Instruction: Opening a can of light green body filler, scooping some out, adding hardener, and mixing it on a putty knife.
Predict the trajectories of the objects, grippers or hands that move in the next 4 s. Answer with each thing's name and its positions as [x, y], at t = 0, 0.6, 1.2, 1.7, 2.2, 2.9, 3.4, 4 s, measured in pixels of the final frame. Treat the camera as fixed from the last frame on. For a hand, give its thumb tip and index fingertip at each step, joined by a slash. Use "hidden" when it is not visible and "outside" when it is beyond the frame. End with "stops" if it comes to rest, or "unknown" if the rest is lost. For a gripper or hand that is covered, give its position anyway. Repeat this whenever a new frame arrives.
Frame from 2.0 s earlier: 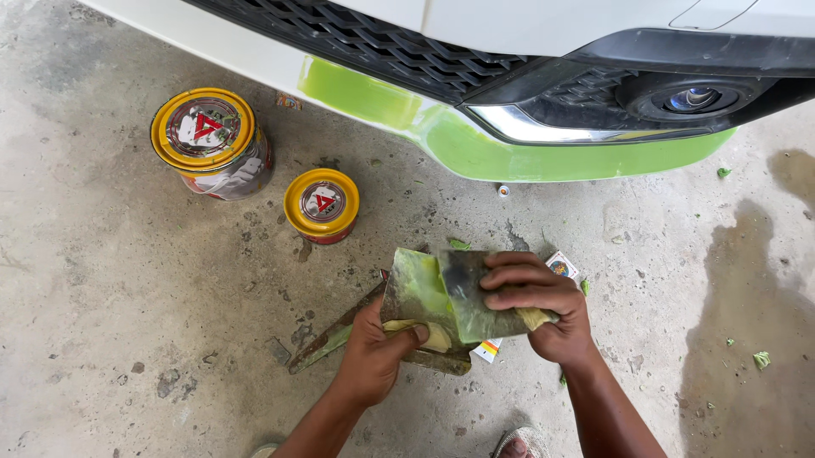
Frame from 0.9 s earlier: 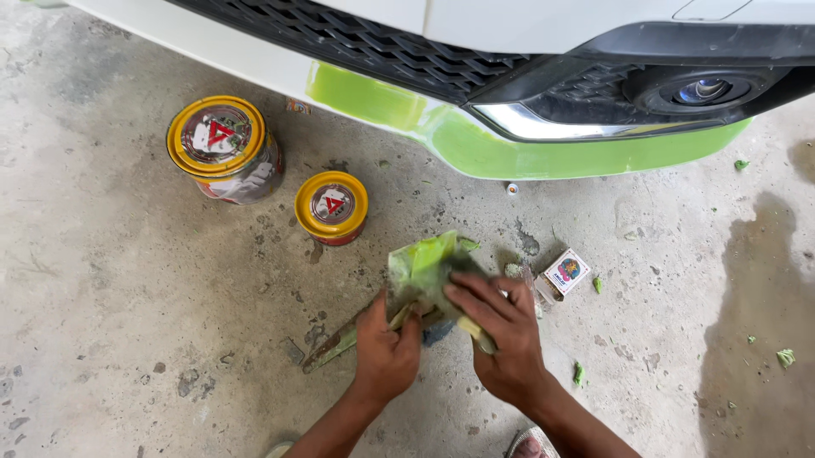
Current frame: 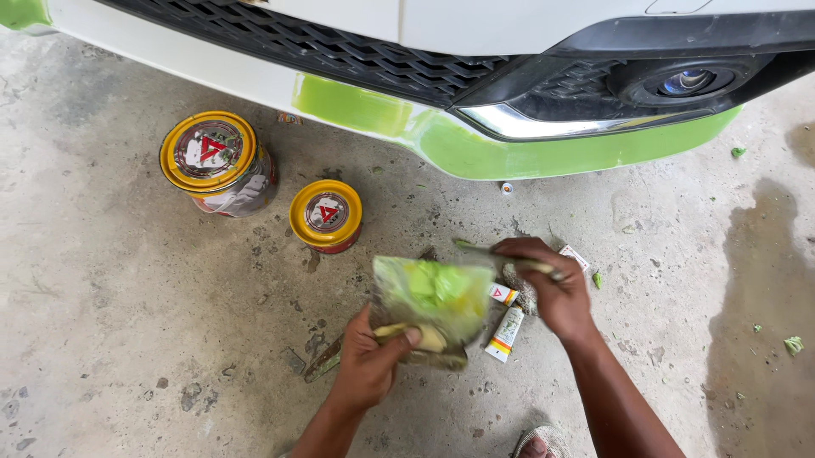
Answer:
wide metal putty knife with green filler blob: [429, 305] [436, 311] [417, 295] [394, 279] [410, 287] [420, 307] [416, 302] [418, 297]
metal putty knife with yellowish taped grip: [507, 258] [483, 285] [518, 268] [466, 300] [485, 298] [522, 259] [532, 282] [499, 291]
left hand: [419, 341]/[413, 312] [440, 341]/[442, 302] [413, 327]/[408, 300] [403, 329]/[383, 298] [419, 332]/[404, 306] [412, 339]/[409, 305] [413, 333]/[406, 299] [420, 327]/[413, 304]
right hand: [521, 272]/[509, 260] [486, 294]/[485, 295] [523, 283]/[501, 270] [492, 344]/[467, 298] [498, 347]/[475, 302] [526, 276]/[518, 271] [536, 297]/[539, 297] [506, 302]/[507, 307]

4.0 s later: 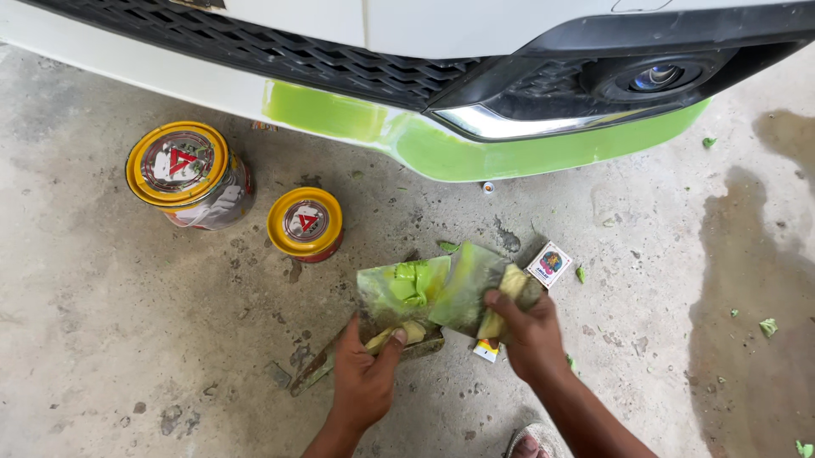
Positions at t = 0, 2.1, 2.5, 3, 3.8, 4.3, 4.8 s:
wide metal putty knife with green filler blob: [400, 303] [448, 225] [317, 188] [386, 153] [360, 250] [346, 261] [310, 212]
metal putty knife with yellowish taped grip: [481, 293] [667, 306] [537, 178] [504, 210] [426, 252] [417, 211] [413, 235]
left hand: [403, 334]/[396, 311] [449, 245]/[448, 219] [304, 214]/[309, 190] [356, 179]/[361, 162] [349, 273]/[358, 250] [319, 275]/[332, 251] [284, 229]/[305, 218]
right hand: [489, 303]/[490, 308] [725, 353]/[675, 304] [554, 191]/[537, 166] [515, 219]/[516, 225] [448, 296]/[429, 269] [427, 239]/[404, 226] [419, 230]/[424, 241]

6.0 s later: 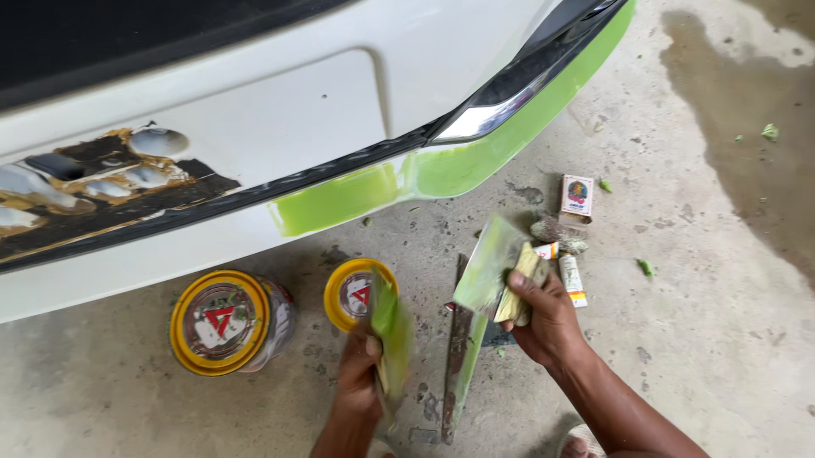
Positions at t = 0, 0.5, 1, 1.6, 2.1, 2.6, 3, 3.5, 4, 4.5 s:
wide metal putty knife with green filler blob: [390, 346] [410, 359] [392, 307] [438, 321] [446, 319] [401, 277] [415, 286] [408, 295] [445, 321] [441, 302]
metal putty knife with yellowish taped grip: [500, 272] [443, 303] [486, 282] [500, 282] [485, 257] [446, 292] [454, 293] [457, 302] [495, 265] [484, 278]
left hand: [377, 351]/[399, 318] [417, 351]/[455, 348] [402, 344]/[390, 315] [438, 346]/[436, 326] [437, 349]/[424, 315] [425, 317]/[404, 287] [431, 328]/[423, 300] [421, 329]/[383, 287] [437, 354]/[425, 314] [451, 338]/[444, 303]
right hand: [509, 284]/[509, 273] [444, 304]/[446, 293] [494, 291]/[506, 289] [498, 299]/[491, 310] [509, 276]/[486, 270] [477, 332]/[438, 299] [490, 335]/[452, 293] [499, 341]/[454, 311] [505, 272]/[491, 272] [485, 280]/[504, 309]

